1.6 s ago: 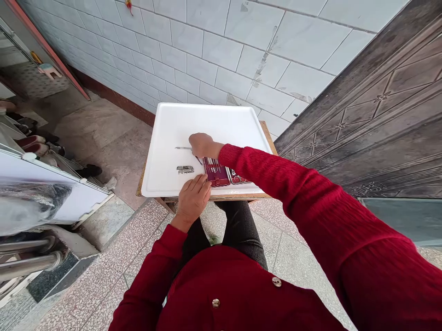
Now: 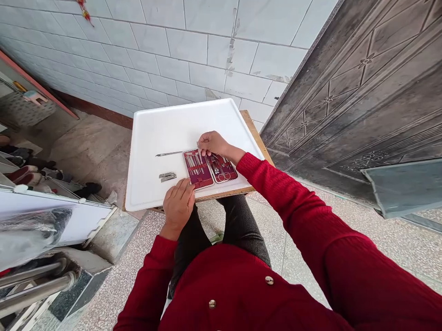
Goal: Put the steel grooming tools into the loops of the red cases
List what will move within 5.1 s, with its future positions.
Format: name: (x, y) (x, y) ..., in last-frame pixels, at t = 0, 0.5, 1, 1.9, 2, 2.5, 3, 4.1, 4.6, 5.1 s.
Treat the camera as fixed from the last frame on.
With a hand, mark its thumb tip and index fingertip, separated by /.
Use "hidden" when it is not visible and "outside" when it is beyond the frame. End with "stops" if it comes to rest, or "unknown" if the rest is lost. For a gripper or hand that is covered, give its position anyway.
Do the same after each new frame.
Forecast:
long steel cuticle pusher: (169, 154) (169, 154) (169, 154) (168, 155) (168, 155) (165, 152) (198, 144) (199, 151) (201, 156) (201, 158)
right hand: (193, 148)/(200, 147) (197, 153)/(195, 149) (202, 152)/(196, 154) (174, 152)/(172, 153) (174, 152)/(172, 153) (172, 152)/(170, 154) (198, 153)/(195, 141) (205, 141)/(196, 143) (206, 148)/(198, 152) (208, 151)/(199, 151)

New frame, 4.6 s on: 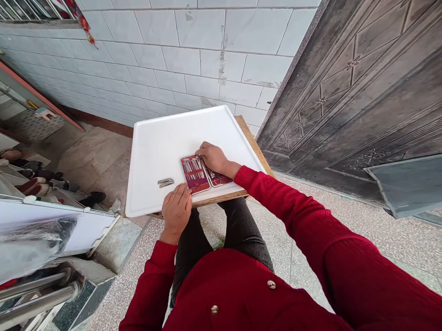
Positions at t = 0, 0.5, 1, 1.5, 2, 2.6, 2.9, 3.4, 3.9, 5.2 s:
small steel nail clipper: (166, 184) (166, 184) (166, 184) (166, 184) (166, 184) (166, 184) (166, 184) (165, 189) hidden (202, 182)
left hand: (189, 196)/(193, 189) (189, 196)/(193, 189) (189, 196)/(192, 191) (189, 197)/(193, 190) (190, 197)/(194, 191) (190, 199)/(193, 194) (190, 199)/(193, 198) (190, 199)/(194, 197) (191, 200)/(194, 198) (190, 199)/(194, 192)
right hand: (203, 153)/(196, 158) (204, 157)/(196, 156) (200, 163)/(197, 164) (203, 162)/(197, 161) (207, 187)/(201, 188) (171, 185)/(175, 189) (170, 183)/(174, 186) (169, 185)/(169, 186) (168, 187)/(168, 188) (206, 184)/(206, 182)

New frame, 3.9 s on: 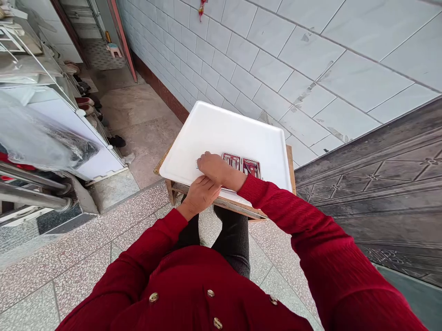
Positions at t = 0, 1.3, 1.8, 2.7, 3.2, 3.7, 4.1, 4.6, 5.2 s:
small steel nail clipper: (202, 160) (202, 160) (202, 160) (202, 160) (202, 160) (215, 164) (226, 168) (233, 178) (230, 180)
right hand: (204, 166)/(202, 166) (239, 183)/(238, 181) (234, 185)/(233, 185) (226, 182)/(226, 187) (207, 159)/(208, 160) unknown

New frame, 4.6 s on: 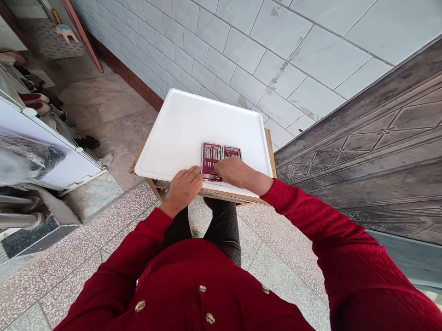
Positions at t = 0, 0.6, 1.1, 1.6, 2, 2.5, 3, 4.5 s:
left hand: (200, 180)/(206, 175) (200, 181)/(207, 176) (199, 180)/(206, 174) (199, 177)/(206, 170) (200, 170)/(204, 166) (214, 135)/(213, 134) (210, 137)/(210, 140) (208, 137)/(209, 140)
right hand: (221, 172)/(219, 174) (219, 173)/(219, 174) (210, 171)/(207, 175) (209, 170)/(207, 173) (208, 170)/(208, 171) (223, 161)/(218, 158) (237, 147)/(236, 146) (243, 144)/(245, 149)

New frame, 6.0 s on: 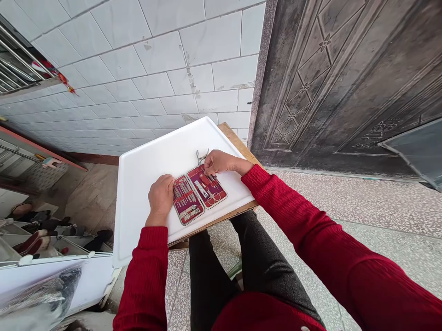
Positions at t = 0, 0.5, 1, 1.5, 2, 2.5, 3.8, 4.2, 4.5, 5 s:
steel tweezers: (210, 174) (205, 149) (200, 155) (199, 157) (199, 157) hidden hidden hidden hidden hidden
large steel nail clipper: (201, 189) (201, 189) (201, 189) (199, 190) (200, 194) (206, 158) hidden hidden hidden hidden
right hand: (205, 175)/(210, 175) (206, 149)/(208, 154) (203, 158)/(203, 160) (201, 199)/(211, 198) (204, 195)/(213, 197) (210, 161)/(215, 163) (205, 178)/(206, 180) (208, 177)/(208, 179) (213, 177)/(209, 178) (204, 174)/(205, 176)

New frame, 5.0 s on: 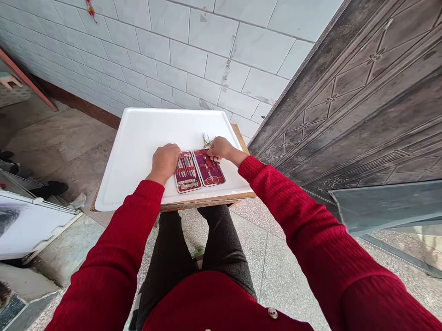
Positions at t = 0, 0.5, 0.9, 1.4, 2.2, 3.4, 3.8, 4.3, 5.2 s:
steel tweezers: hidden (218, 148) (215, 157) hidden hidden hidden hidden hidden hidden
right hand: (209, 156)/(210, 157) (218, 140)/(215, 145) (214, 151)/(214, 157) (209, 159)/(210, 155) (217, 161)/(213, 160) (212, 162)/(212, 163) (207, 159)/(206, 154) (210, 157)/(211, 158) (208, 154)/(209, 154)

